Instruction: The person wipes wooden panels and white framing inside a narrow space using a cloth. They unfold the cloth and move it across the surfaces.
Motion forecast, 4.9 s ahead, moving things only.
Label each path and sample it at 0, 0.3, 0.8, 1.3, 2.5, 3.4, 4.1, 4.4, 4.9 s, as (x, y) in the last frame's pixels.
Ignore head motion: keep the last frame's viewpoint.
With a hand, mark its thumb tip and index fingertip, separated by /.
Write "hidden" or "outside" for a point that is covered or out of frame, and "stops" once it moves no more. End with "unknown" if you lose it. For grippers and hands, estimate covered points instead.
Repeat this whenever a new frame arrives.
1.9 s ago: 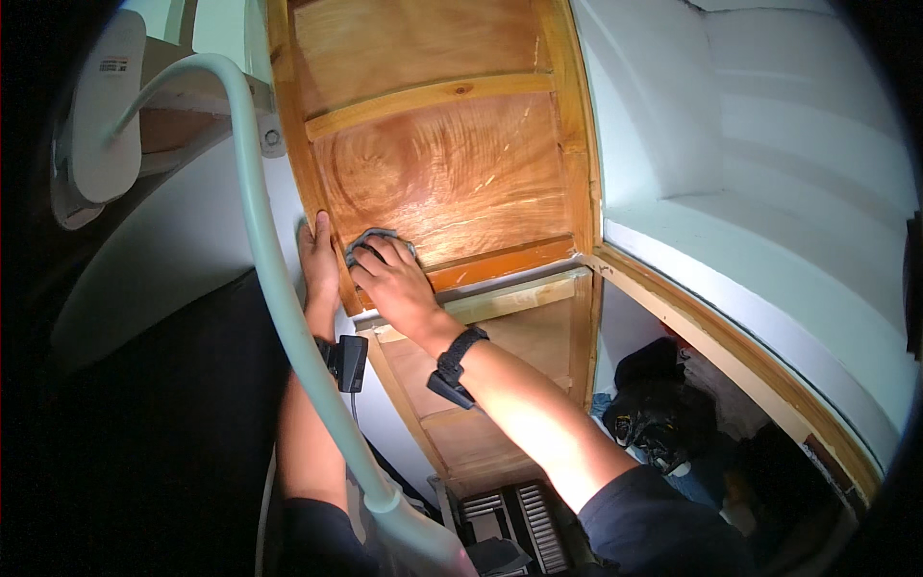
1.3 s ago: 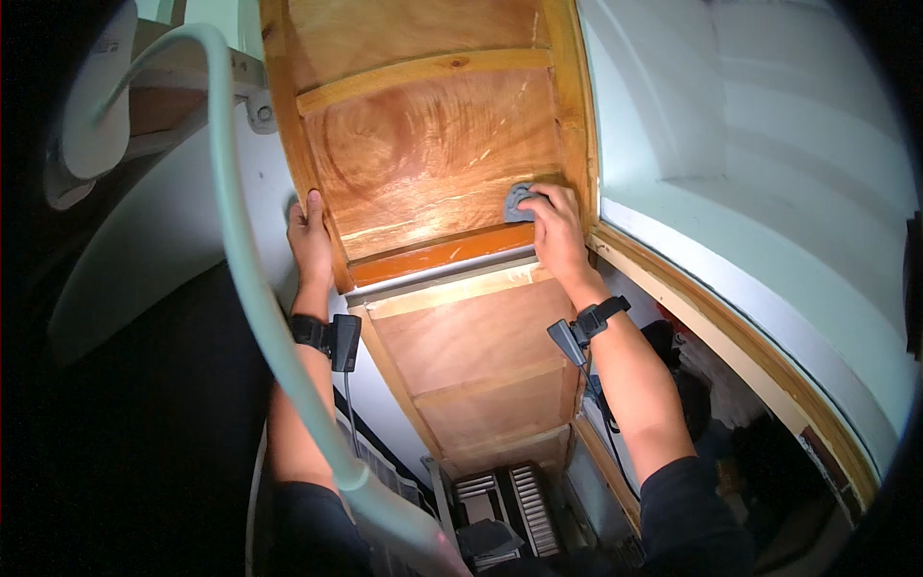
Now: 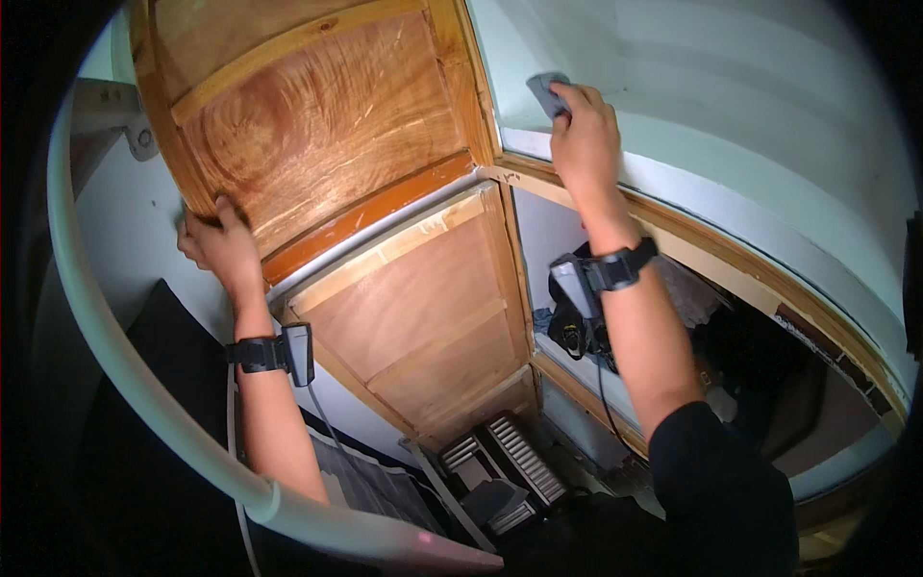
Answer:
small crumpled grey cloth: (549, 94) (540, 152) (592, 193) (702, 220) (457, 364) (467, 329) (460, 306) (442, 284) (469, 287)
white gooseneck LED lamp: (375, 537) (375, 537) (375, 537) (375, 537) (375, 537) (279, 526) (260, 495) stops
left hand: (219, 193)/(193, 202) (292, 184)/(229, 162) (417, 228)/(410, 188) (513, 265)/(526, 239) (372, 388)/(393, 366) (370, 547)/(265, 539) (322, 534)/(297, 465) (305, 398)/(303, 385) (308, 360)/(298, 358)
right hand: (568, 114)/(553, 92) (517, 185)/(516, 174) (594, 213)/(594, 202) (705, 262)/(705, 241) (429, 342)/(442, 322) (447, 317)/(457, 293) (459, 294)/(473, 268) (454, 276)/(462, 243) (470, 295)/(480, 258)

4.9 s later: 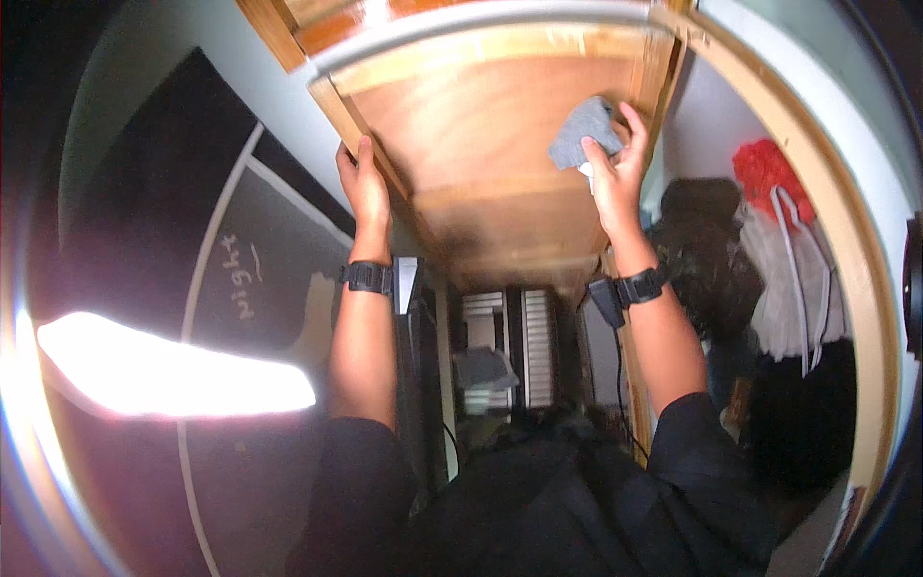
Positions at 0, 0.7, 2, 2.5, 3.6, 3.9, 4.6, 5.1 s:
small crumpled grey cloth: (584, 134) (536, 349) (512, 351) stops
larger grey cloth: (483, 369) (483, 371) (531, 309) (520, 288) (525, 208) (535, 218) (537, 235) (522, 237)
left hand: (358, 147)/(351, 143) (489, 396)/(484, 385) (502, 269)/(514, 257) (476, 230)/(491, 218) (449, 168)/(466, 157) (446, 131)/(463, 122) (464, 136)/(481, 129) (442, 193)/(451, 161)
right hand: (581, 150)/(613, 116) (541, 333)/(537, 332) (545, 250)/(533, 246) (546, 245)/(530, 238) (586, 151)/(566, 146) (612, 117)/(597, 123) (613, 144)/(593, 140) (589, 148)/(562, 143)

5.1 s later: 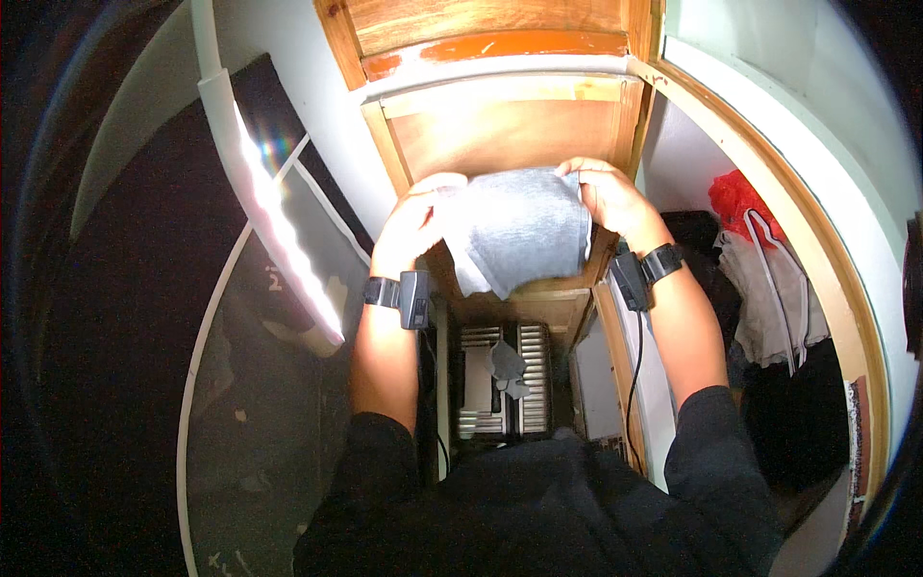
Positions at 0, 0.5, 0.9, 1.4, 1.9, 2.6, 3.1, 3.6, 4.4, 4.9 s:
larger grey cloth: (516, 228) (514, 241) (508, 232) (507, 239) (538, 243) (526, 238) (538, 216) (605, 163) (447, 115) (584, 107)
pale wooden cabinet door with paint drips: (508, 156) (508, 156) (508, 156) (508, 156) (508, 156) (508, 156) (508, 156) (494, 184) (498, 176) (486, 176)
left hand: (451, 207)/(459, 183) (466, 208)/(473, 197) (491, 188)/(502, 180) (493, 207)/(504, 170) (526, 219)/(545, 229) (519, 215)/(536, 198) (519, 190)/(531, 189) (381, 146)/(365, 139) (352, 138)/(368, 138) (356, 135)/(373, 135)
right hand: (571, 174)/(550, 171) (550, 183)/(547, 182) (500, 210)/(489, 193) (516, 229)/(504, 205) (546, 209)/(544, 211) (552, 218)/(544, 212) (554, 184)/(540, 186) (627, 146)/(619, 141) (447, 141)/(433, 113) (593, 126)/(578, 97)

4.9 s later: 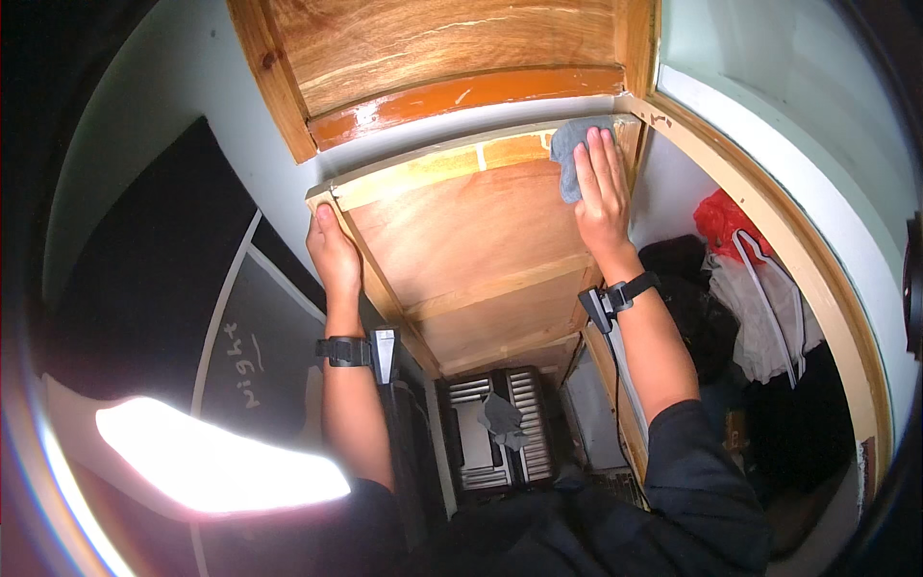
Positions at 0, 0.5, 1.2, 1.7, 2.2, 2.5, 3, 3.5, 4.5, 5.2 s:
larger grey cloth: (580, 154) (416, 192) (644, 151) (614, 233) (616, 159) (596, 259) (637, 161) (622, 151) stops
left hand: (320, 205)/(339, 200) (321, 206)/(342, 199) (325, 210)/(343, 205) (320, 204)/(341, 198) (318, 205)/(341, 200) (317, 204)/(339, 197) (315, 201)/(336, 195) (316, 195)/(337, 189) (314, 191)/(328, 183) (317, 191)/(332, 182)
right hand: (589, 175)/(573, 145) (441, 226)/(413, 189) (622, 159)/(637, 142) (630, 228)/(627, 208) (594, 187)/(618, 149) (592, 284)/(601, 251) (622, 178)/(637, 154) (600, 169)/(630, 139) (603, 172)/(625, 140) (601, 181)/(626, 145)

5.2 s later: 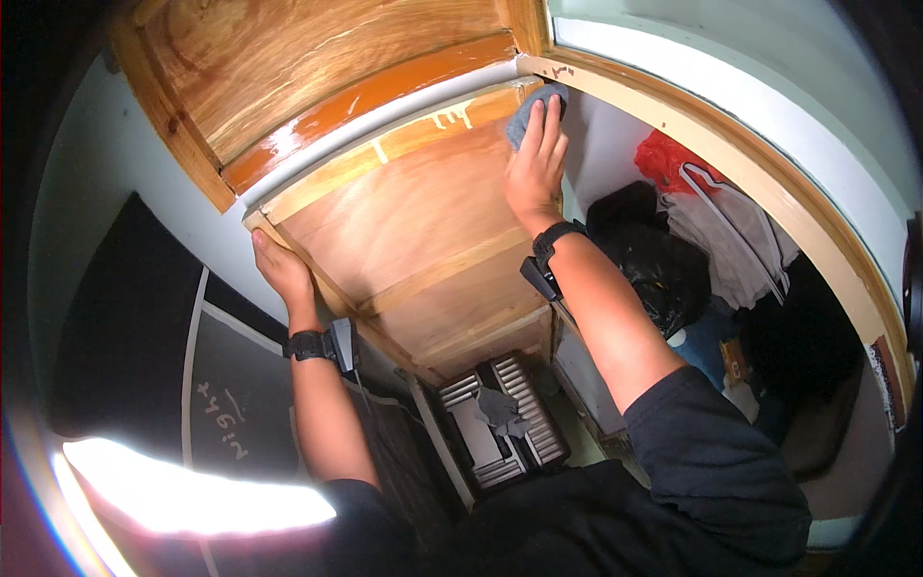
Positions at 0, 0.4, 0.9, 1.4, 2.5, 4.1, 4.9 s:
larger grey cloth: (535, 115) (545, 163) (556, 325) (542, 314) (567, 313) (568, 259) (554, 331)
pale wooden cabinet door with paint drips: (425, 245) (429, 244) (429, 244) (443, 233) (438, 237) stops
left hand: (254, 233)/(269, 221) (255, 233)/(272, 220) (252, 242)/(266, 228) (250, 233)/(266, 218) (270, 246)/(280, 237) stops
right hand: (526, 149)/(539, 106) (538, 194)/(550, 157) (562, 311)/(565, 301) (542, 305)/(546, 298) (559, 322)/(558, 310) (586, 253)/(565, 242) (556, 331)/(557, 313)

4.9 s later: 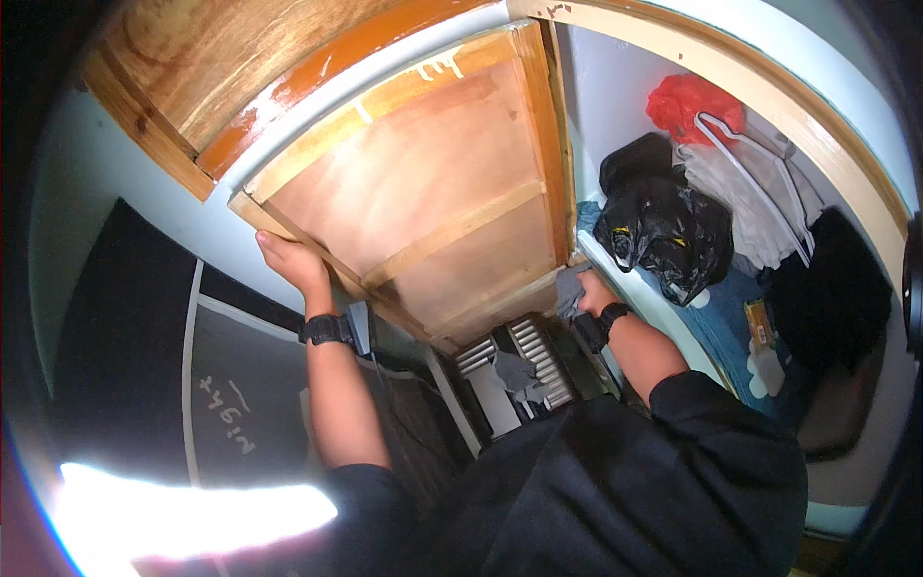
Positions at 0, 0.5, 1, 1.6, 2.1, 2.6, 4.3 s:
larger grey cloth: (570, 291) (548, 277) (538, 163) (568, 280) (555, 285) (541, 245) (553, 163)
left hand: (257, 236)/(272, 220) (255, 247)/(271, 232) (258, 236)/(272, 219) (258, 235)/(275, 220) (258, 240)/(268, 229) (262, 236)/(273, 224) (270, 273)/(287, 273)
right hand: (572, 292)/(572, 273) (551, 272)/(553, 266) (555, 135)/(534, 139) (580, 262)/(566, 260) (559, 297)/(561, 276) (554, 248)/(555, 243) (558, 196)/(544, 153)

